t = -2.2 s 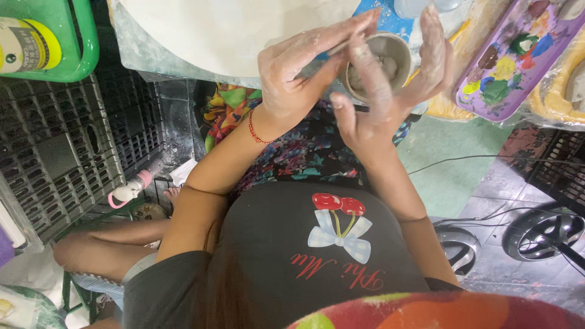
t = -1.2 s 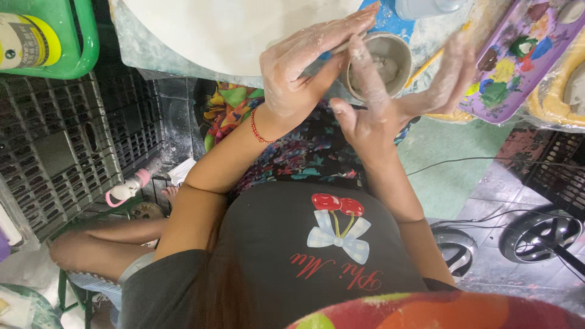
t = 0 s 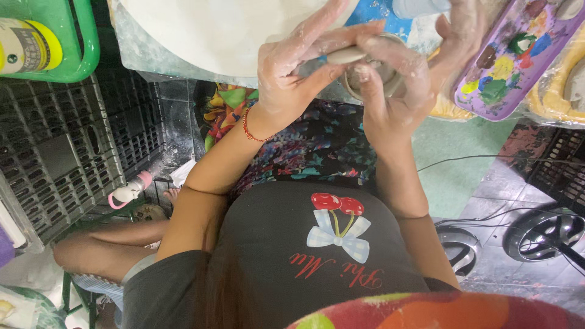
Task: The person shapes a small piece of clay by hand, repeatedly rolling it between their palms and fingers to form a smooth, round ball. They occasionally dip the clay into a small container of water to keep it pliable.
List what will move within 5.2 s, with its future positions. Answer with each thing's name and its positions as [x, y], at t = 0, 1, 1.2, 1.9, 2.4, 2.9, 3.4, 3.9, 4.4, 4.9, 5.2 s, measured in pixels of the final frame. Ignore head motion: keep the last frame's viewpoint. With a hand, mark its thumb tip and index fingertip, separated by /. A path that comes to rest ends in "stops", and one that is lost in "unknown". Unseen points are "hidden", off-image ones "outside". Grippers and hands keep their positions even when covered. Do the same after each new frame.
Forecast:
small gray clay disc: [346, 56] [337, 48] [337, 49] [337, 42] [333, 40] [333, 41] [335, 38] [334, 36] [339, 54] [336, 63] [339, 58]
left hand: [346, 64]/outside [344, 53]/[358, 25] [341, 53]/[359, 25] [348, 48]/[355, 15] [349, 45]/[354, 9] [350, 45]/[355, 11] [347, 43]/[353, 10] [347, 44]/[348, 12] [349, 60]/outside [355, 70]/[371, 29] [355, 66]/[369, 25]
right hand: [358, 65]/[370, 46] [321, 109]/[349, 55] [320, 113]/[352, 50] [336, 110]/[370, 49] [314, 106]/[342, 48] [335, 89]/[350, 95] [325, 97]/[350, 42] [318, 108]/[342, 45] [357, 71]/[377, 45] [341, 89]/[352, 60] [340, 109]/[355, 53]

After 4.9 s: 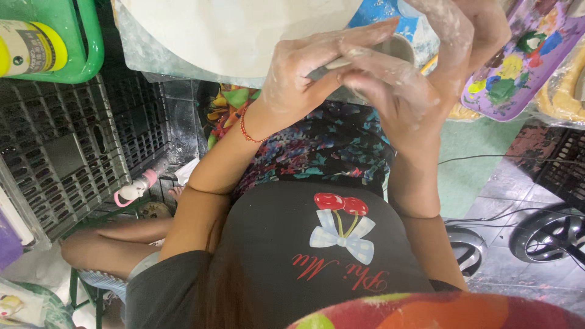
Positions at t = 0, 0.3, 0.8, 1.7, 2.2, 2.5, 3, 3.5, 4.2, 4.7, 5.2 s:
small gray clay disc: [342, 62] [345, 57] [345, 55] [351, 49] [344, 53] [350, 51] [346, 51] [347, 63] [349, 61] [343, 52] [340, 54]
left hand: [362, 69]/[378, 27] [361, 65]/[377, 24] [355, 61]/[377, 23] [360, 57]/[377, 18] [358, 57]/[374, 21] [360, 55]/[377, 19] [361, 55]/[374, 15] [363, 76]/[373, 24] [361, 72]/[373, 38] [363, 60]/[377, 30] [362, 59]/[378, 20]
right hand: [347, 89]/[358, 59] [345, 109]/[362, 52] [334, 119]/[363, 53] [315, 125]/[341, 62] [328, 117]/[361, 55] [317, 123]/[342, 60] [309, 124]/[327, 74] [363, 72]/[381, 47] [369, 73]/[382, 44] [349, 100]/[367, 44] [340, 108]/[359, 52]

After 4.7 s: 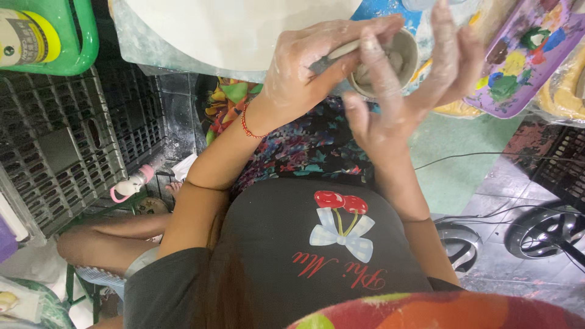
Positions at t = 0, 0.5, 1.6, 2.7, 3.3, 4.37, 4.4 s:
small gray clay disc: [346, 48] [343, 50] [357, 70] [369, 87] [370, 80] [373, 91] [372, 91]
left hand: [366, 57]/[381, 25] [365, 55]/[383, 15] [327, 52]/[394, 41] [338, 72]/[376, 72] [341, 90]/[347, 77] [338, 107]/[351, 75] [339, 107]/[352, 75]
right hand: [352, 97]/[370, 40] [342, 106]/[362, 49] [354, 132]/[354, 84] [368, 91]/[384, 63] [360, 103]/[382, 62] [366, 96]/[395, 83] [368, 95]/[395, 85]

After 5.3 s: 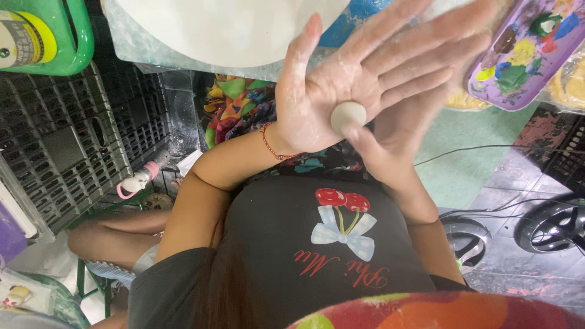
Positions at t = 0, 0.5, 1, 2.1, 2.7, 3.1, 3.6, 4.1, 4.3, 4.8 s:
small gray clay disc: [348, 118] [347, 100] [350, 107] [350, 100] [346, 104] [341, 101] [334, 92] [325, 118] [329, 115] [321, 119]
left hand: [312, 8]/outside outside outside [298, 10]/outside [295, 16]/outside [228, 40]/outside [243, 19]/outside [255, 9]/outside [256, 20]/outside outside
right hand: [357, 127]/[450, 56] [341, 100]/[347, 65] [355, 103]/[362, 60] [343, 102]/[359, 58] [360, 98]/[360, 60] [345, 118]/[394, 40] [336, 97]/[337, 94] [336, 144]/[400, 63] [321, 121]/[341, 74] [323, 118]/[339, 72]

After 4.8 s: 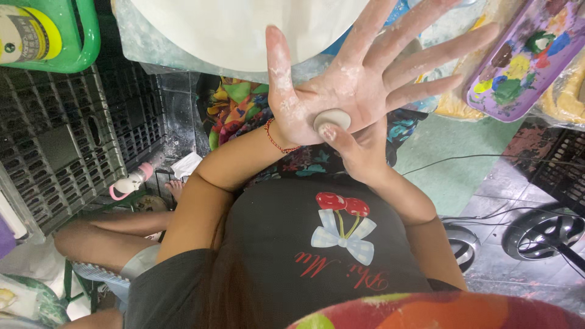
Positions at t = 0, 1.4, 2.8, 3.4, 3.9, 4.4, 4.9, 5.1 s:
small gray clay disc: [332, 122] [333, 114] [332, 129] [329, 126] [334, 126] [332, 111] [353, 106] [334, 106]
left hand: outside [267, 17]/outside [253, 27]/outside [278, 14]/outside [299, 0]/outside [303, 7]/outside [305, 10]/outside [296, 7]/outside
right hand: [328, 121]/[344, 76] [326, 121]/[346, 69] [343, 143]/[382, 92] [331, 142]/[335, 120] [333, 151]/[347, 133] [331, 134]/[340, 124] [342, 134]/[348, 127] [327, 165]/[355, 117]

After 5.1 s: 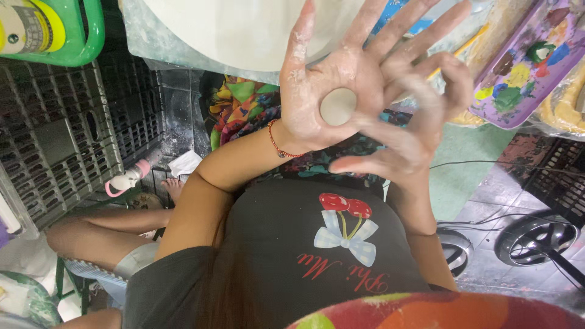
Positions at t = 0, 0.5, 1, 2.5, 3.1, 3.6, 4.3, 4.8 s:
small gray clay disc: [338, 106] [341, 111] [339, 114] [339, 112] [343, 118] [324, 71] [429, 28] hidden
left hand: [304, 8]/outside [297, 9]/outside [283, 10]/outside [275, 14]/outside [292, 29]/outside outside unknown
right hand: [331, 164]/[359, 117] [329, 119]/[349, 75] [333, 120]/[346, 68] [326, 126]/[341, 77] [344, 109]/[351, 66] [383, 129]/[416, 53] [437, 30]/outside unknown

